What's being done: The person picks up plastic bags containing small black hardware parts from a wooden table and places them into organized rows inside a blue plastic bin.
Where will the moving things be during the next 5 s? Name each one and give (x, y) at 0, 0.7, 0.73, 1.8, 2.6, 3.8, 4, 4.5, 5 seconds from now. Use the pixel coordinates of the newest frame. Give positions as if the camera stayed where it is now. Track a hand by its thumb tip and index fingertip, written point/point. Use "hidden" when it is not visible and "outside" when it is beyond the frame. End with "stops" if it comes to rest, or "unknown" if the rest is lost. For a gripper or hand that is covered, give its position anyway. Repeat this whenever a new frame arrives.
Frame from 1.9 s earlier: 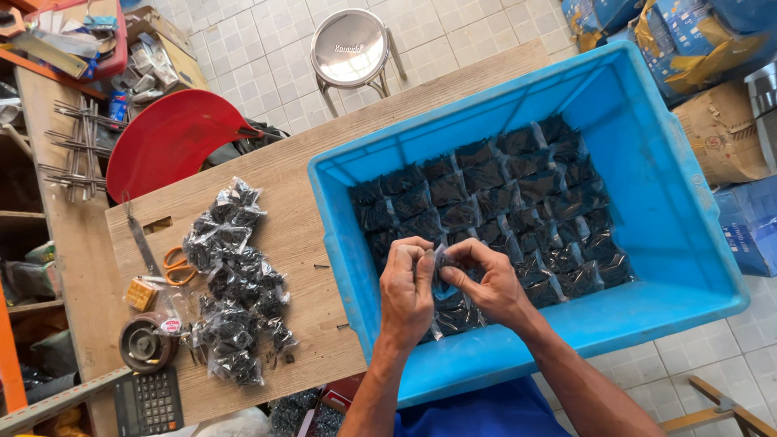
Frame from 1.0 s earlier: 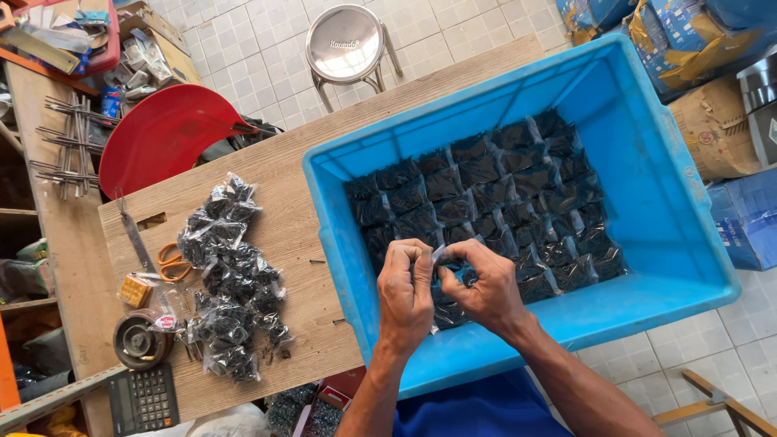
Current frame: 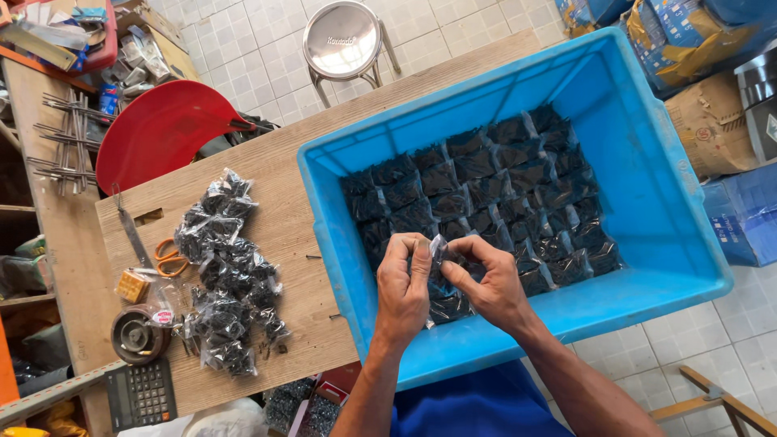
clear bag of black screws: (438, 259) (447, 238) (447, 238) (430, 237) (433, 248) (438, 248) (436, 249) (436, 253) (449, 261)
left hand: (423, 242)/(431, 262) (445, 245)/(450, 240) (446, 246)/(451, 241) (444, 243)/(441, 247) (448, 263)/(439, 260) (430, 249)/(436, 248) (433, 247)/(434, 241) (449, 259)/(440, 249) (439, 262)/(434, 247)
right hand: (441, 265)/(442, 257) (454, 262)/(458, 233) (452, 262)/(456, 233) (434, 248)/(433, 236) (470, 235)/(466, 214) (464, 241)/(456, 229) (454, 252)/(454, 244) (466, 250)/(464, 251) (446, 281)/(456, 233)

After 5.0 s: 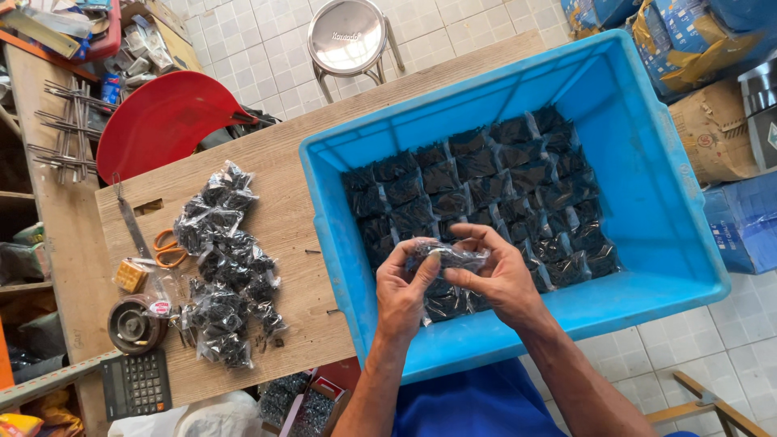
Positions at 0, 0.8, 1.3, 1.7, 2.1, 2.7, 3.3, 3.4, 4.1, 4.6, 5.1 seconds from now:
clear bag of black screws: (448, 257) (452, 256) (445, 258) (450, 252) (453, 250) (460, 268) (462, 251) (457, 252) (433, 257) stops
left hand: (438, 257)/(433, 243) (449, 264)/(446, 264) (460, 276)/(447, 279) (458, 268)/(452, 268) (445, 257)/(451, 253) (469, 290)/(458, 272) (452, 265)/(451, 269) (446, 263)/(447, 269) (447, 258)/(448, 259) (440, 255)/(440, 249) (450, 255)/(450, 252)
right hand: (444, 276)/(455, 229) (451, 272)/(456, 236) (453, 270)/(461, 221) (456, 266)/(473, 218) (447, 275)/(472, 227) (465, 259)/(474, 250) (453, 272)/(464, 228) (450, 274)/(459, 233) (444, 271)/(446, 247) (439, 279)/(444, 256) (448, 270)/(451, 238)

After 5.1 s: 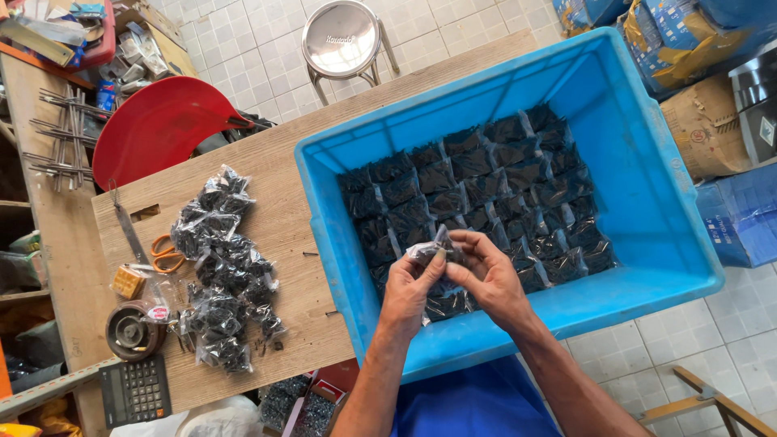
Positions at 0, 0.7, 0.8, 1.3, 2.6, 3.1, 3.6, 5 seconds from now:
clear bag of black screws: (435, 251) (432, 272) (431, 262) (446, 248) (372, 232) hidden hidden (370, 229)
clear bag of black screws: hidden hidden hidden hidden (250, 292) (250, 292) (250, 297) (448, 247)
left hand: (446, 252)/(446, 249) (428, 248)/(438, 255) (432, 246)/(449, 250) (461, 267)/(449, 252) (364, 233)/(358, 235) (358, 223)/(354, 224) (242, 329)/(251, 324) (452, 243)/(445, 254)
right hand: (444, 267)/(447, 235) (439, 276)/(441, 248) (429, 284)/(434, 246) (449, 256)/(453, 237) (382, 224)/(379, 218) (385, 225)/(383, 213) (268, 280)/(271, 274) (455, 253)/(451, 227)

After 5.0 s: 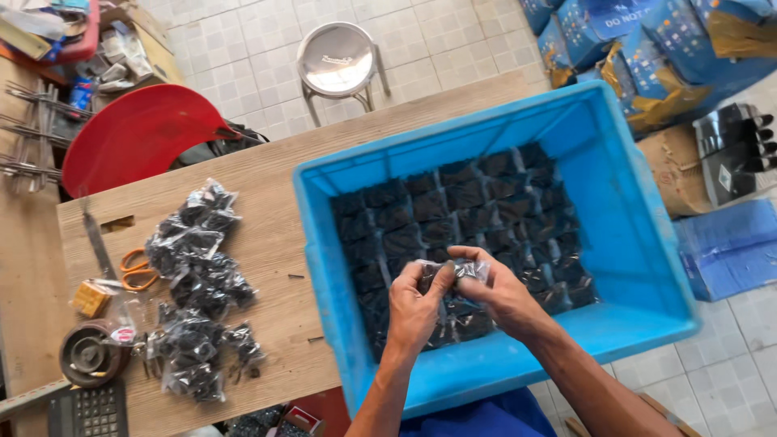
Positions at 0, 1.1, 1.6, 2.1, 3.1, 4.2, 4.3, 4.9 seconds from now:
clear bag of black screws: (452, 274) (495, 244) (510, 238) (507, 230) (500, 212) stops
clear bag of black screws: hidden hidden hidden hidden (199, 302) (473, 266) (474, 265) (473, 244)
left hand: (453, 269)/(445, 280) (499, 250)/(475, 244) (505, 258)/(499, 235) (426, 251)/(414, 236) (184, 296)/(193, 295) (474, 269)/(459, 268) (467, 267)/(454, 267) (461, 249)/(451, 248)
right hand: (456, 280)/(449, 253) (504, 240)/(510, 236) (519, 233)/(518, 234) (484, 241)/(488, 204) (242, 329)/(241, 283) (483, 271)/(485, 274) (484, 266)/(485, 266) (494, 242)/(498, 234)

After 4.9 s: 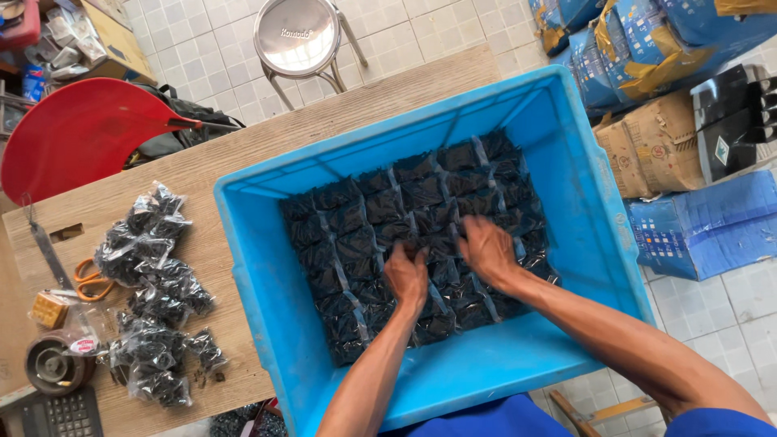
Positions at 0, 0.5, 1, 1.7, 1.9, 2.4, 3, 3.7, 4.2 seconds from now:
clear bag of black screws: (438, 246) (435, 239) (431, 232) stops
clear bag of black screws: hidden (95, 304) (143, 277) (65, 312) (74, 304) (263, 313) (396, 289) (413, 307) (402, 260)
left hand: (427, 250)/(417, 250) (329, 275)/(329, 282) (175, 257)/(150, 252) (100, 299)/(91, 292) (146, 316)/(138, 295) (298, 309)/(295, 287) (397, 273)/(391, 281) (415, 298)/(401, 295) (403, 265)/(382, 256)
right hand: (461, 243)/(466, 234) (422, 271)/(414, 234) (288, 322)/(285, 280) (129, 319)/(136, 294) (106, 318)/(119, 289) (295, 315)/(313, 296) (398, 297)/(403, 279) (405, 319)/(411, 300) (418, 255)/(422, 245)

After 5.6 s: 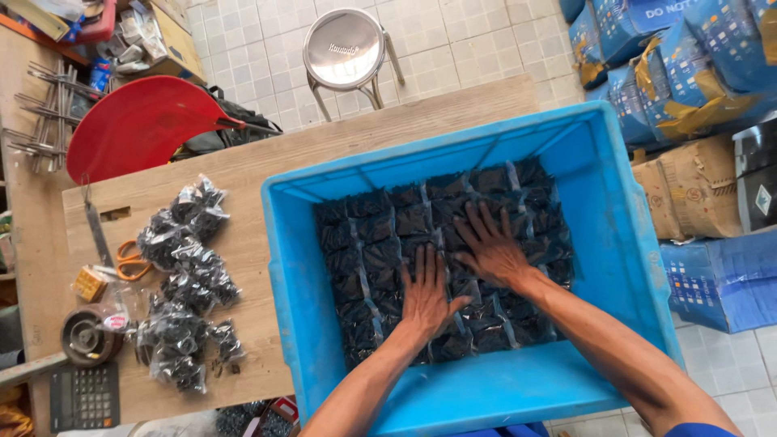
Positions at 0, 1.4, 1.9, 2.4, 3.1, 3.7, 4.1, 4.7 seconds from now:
clear bag of black screws: hidden hidden hidden (94, 315) (118, 304) (191, 323) (371, 295) (414, 312)
left hand: (472, 301)/(440, 255) (400, 227)/(377, 201) (385, 232)/(354, 207) (251, 254)/(243, 238) (172, 298)/(180, 298) (224, 292)/(259, 282) (381, 292)/(377, 276) (361, 283)/(377, 287)
right hand: (454, 256)/(453, 220) (400, 236)/(401, 204) (383, 253)/(382, 218) (266, 251)/(244, 229) (230, 243)/(225, 229) (291, 292)/(296, 253) (387, 305)/(395, 279) (418, 326)/(412, 270)

